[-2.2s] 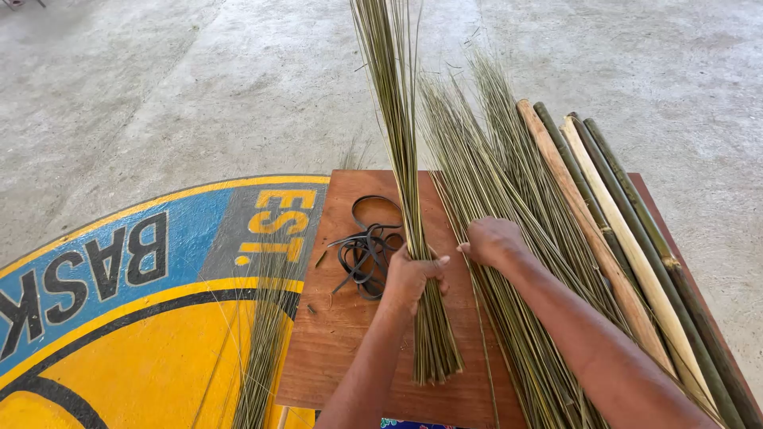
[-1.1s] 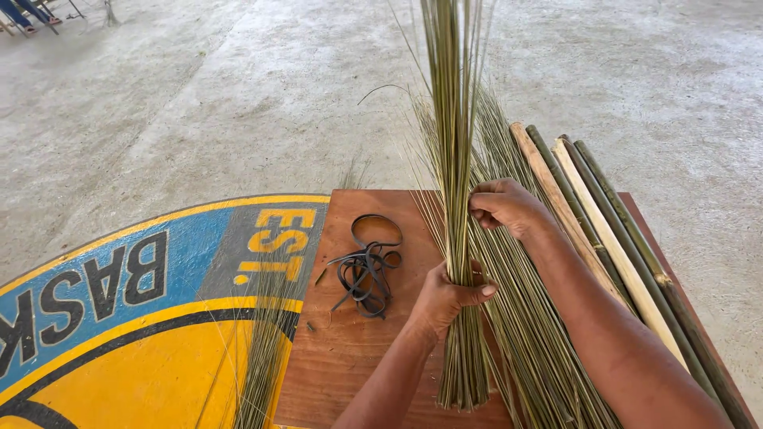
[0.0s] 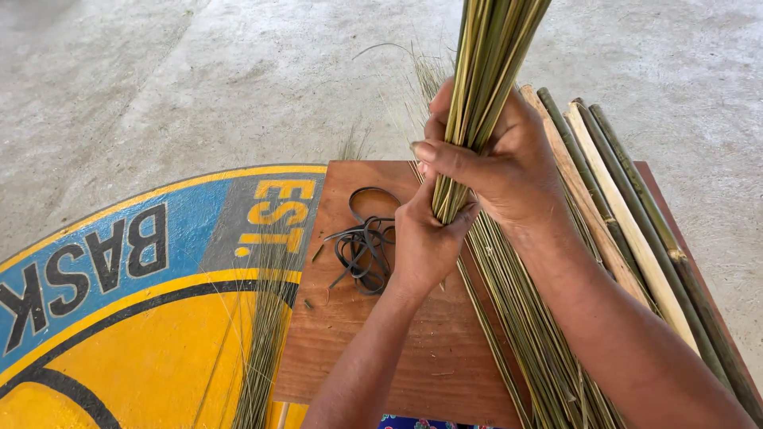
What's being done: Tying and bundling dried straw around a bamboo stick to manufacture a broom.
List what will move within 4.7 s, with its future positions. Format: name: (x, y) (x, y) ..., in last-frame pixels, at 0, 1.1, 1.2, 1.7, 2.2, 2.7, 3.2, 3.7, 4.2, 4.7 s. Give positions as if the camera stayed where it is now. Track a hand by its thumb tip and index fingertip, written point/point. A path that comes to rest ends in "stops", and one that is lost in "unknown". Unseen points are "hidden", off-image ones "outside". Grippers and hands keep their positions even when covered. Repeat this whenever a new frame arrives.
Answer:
bundle of dried straw: (472, 125) (390, 194) (386, 192) (414, 204) (445, 185) (470, 140) (444, 153) (389, 188) (393, 191) (416, 196)
left hand: (476, 204)/(464, 179) (438, 260)/(423, 253) (439, 261)/(424, 255) (463, 271)/(449, 261) (485, 273)/(470, 254) (457, 221)/(443, 211) (444, 236)/(441, 218) (439, 259)/(424, 253) (445, 264)/(430, 260) (472, 273)/(463, 262)
right hand: (422, 149)/(435, 109) (461, 259)/(473, 262) (459, 258)/(475, 259) (468, 227)/(474, 230) (455, 168)/(452, 171) (407, 188)/(421, 164) (407, 198)/(414, 179) (454, 256)/(465, 252) (464, 241)/(472, 247) (458, 198)/(459, 197)

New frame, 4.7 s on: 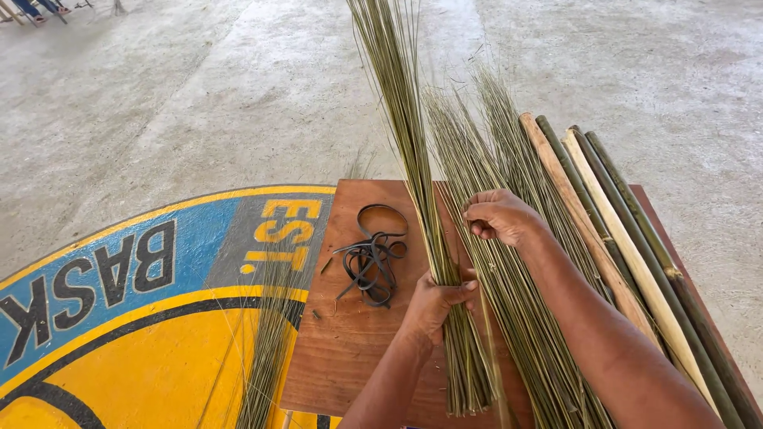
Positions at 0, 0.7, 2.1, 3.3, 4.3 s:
bundle of dried straw: (426, 209) (470, 159) (372, 198) (487, 147) (446, 187)
left hand: (478, 284)/(469, 274) (484, 239)/(468, 237) (420, 259)/(408, 256) (493, 238)/(482, 232) (493, 293)/(491, 277)
right hand: (465, 213)/(465, 212) (450, 195)/(427, 132) (455, 278)/(457, 279) (438, 185)/(445, 156) (446, 209)/(437, 205)

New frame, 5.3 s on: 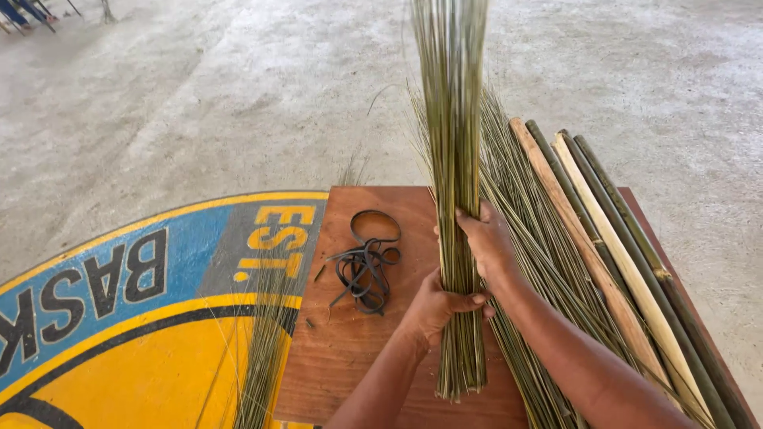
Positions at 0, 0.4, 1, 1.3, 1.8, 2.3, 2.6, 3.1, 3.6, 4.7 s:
bundle of dried straw: (458, 197) (447, 195) (447, 198) (440, 200) (452, 201) (445, 197) (441, 197) (435, 196) (424, 195) (428, 198)
green bamboo stick with pale node: (662, 274) (662, 274) (662, 274) (662, 274) (662, 274) (662, 274) (662, 274) (662, 274) (656, 265) (687, 273)
left hand: (483, 297)/(476, 272) (479, 291)/(474, 276) (482, 293)/(482, 280) (478, 289)/(473, 281) (482, 295)/(481, 283) (474, 296)/(476, 283) (470, 295)/(468, 287) (474, 288)/(471, 283) (466, 288)/(454, 282) (469, 290)/(457, 285)
right hand: (458, 211)/(456, 207) (437, 223)/(434, 217) (444, 215)/(440, 215) (440, 221)/(429, 219) (445, 223)/(431, 215) (432, 226)/(430, 223) (431, 226)/(430, 222) (427, 223)/(422, 216) (602, 214)/(603, 223) (659, 229)/(665, 228)

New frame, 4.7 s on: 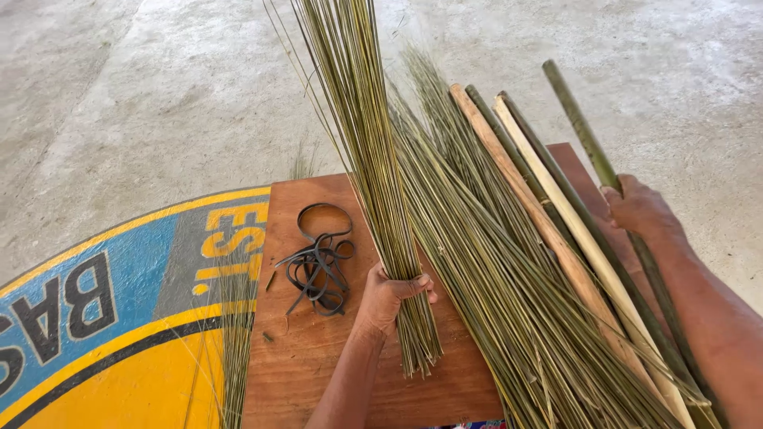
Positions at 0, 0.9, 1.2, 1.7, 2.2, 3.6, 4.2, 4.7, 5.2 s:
bundle of dried straw: (379, 191) (352, 181) (336, 181) (304, 179) (308, 187) (299, 191) (294, 196) (304, 182) (310, 183)
green bamboo stick with pale node: (632, 232) (605, 227) (512, 270) (484, 304) (476, 296) (468, 300) (458, 311) (452, 304) (458, 312)
left hand: (431, 279)/(418, 275) (413, 255)/(403, 252) (407, 244)/(397, 241) (396, 240)/(392, 234) (382, 238)/(369, 220) (379, 245)/(367, 231) (384, 235)/(374, 229) (390, 226)/(373, 206) (399, 235)/(384, 216)
right hand: (604, 193)/(610, 191) (582, 191)/(580, 185) (505, 268)/(504, 251) (506, 333)/(507, 303) (503, 332)/(503, 297) (499, 341)/(497, 301) (494, 360)/(488, 301) (486, 331)/(468, 309) (490, 332)/(475, 331)

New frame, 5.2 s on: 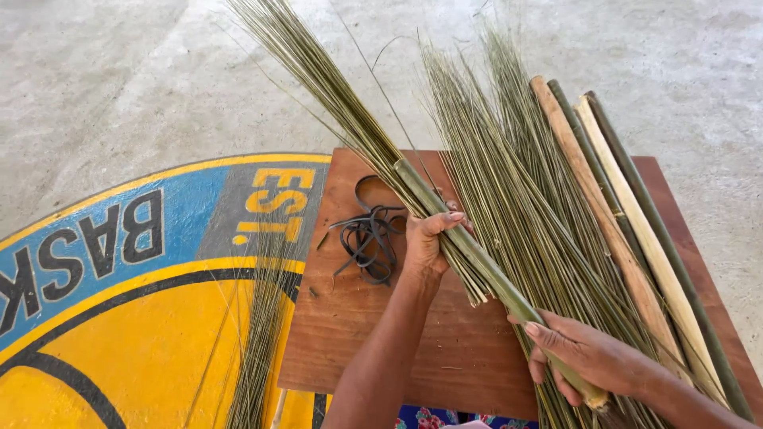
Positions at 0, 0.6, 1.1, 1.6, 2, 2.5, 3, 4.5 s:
bundle of dried straw: (376, 153) (391, 153) (397, 154) (391, 155) (389, 156) (388, 154) (393, 155) (407, 154)
green bamboo stick with pale node: (510, 296) (518, 302) (517, 300) (506, 304) (501, 303) (505, 304) (508, 308) (526, 313)
left hand: (456, 214)/(442, 195) (465, 222)/(462, 209) (472, 212)/(447, 199) (467, 206)/(444, 198) (459, 212)/(454, 207) (465, 203)/(459, 200) (461, 209)/(459, 206) (472, 205)/(468, 198)
right hand: (535, 323)/(516, 321) (449, 261)/(456, 259) (460, 270)/(451, 256) (456, 274)/(458, 247) (460, 272)/(464, 236) (462, 256)/(470, 252) (464, 267)/(468, 220) (469, 272)/(473, 247)

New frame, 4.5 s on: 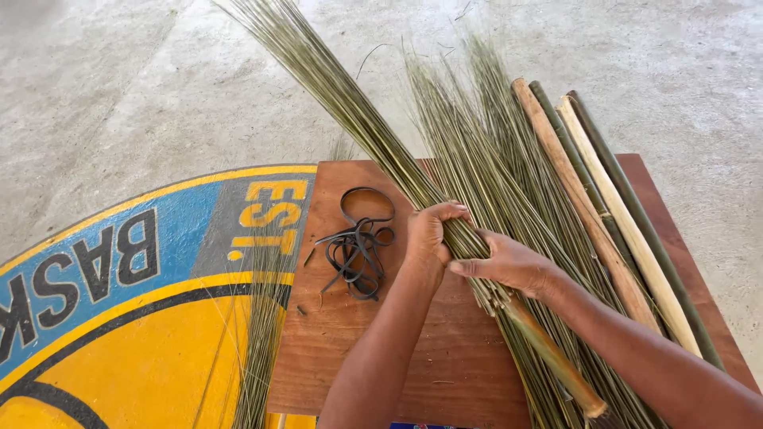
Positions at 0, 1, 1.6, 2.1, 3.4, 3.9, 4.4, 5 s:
bundle of dried straw: (391, 161) (395, 157) (390, 156) (390, 154) (387, 160) (386, 161) (383, 162) (377, 169)
green bamboo stick with pale node: (519, 315) (532, 324) (529, 325) (532, 329) (523, 321) (520, 320) (521, 320) (514, 327)
left hand: (459, 209)/(455, 202) (460, 199)/(459, 196) (455, 200)/(452, 198) (454, 204)/(454, 195) (454, 211)/(443, 192) (449, 211)/(435, 190) (451, 209)/(438, 188) (441, 224)/(432, 194)
right hand: (459, 276)/(463, 250) (474, 310)/(449, 237) (490, 316)/(476, 237) (484, 311)/(466, 234) (486, 275)/(476, 241) (507, 297)/(483, 235) (494, 296)/(471, 234) (475, 256)/(491, 261)

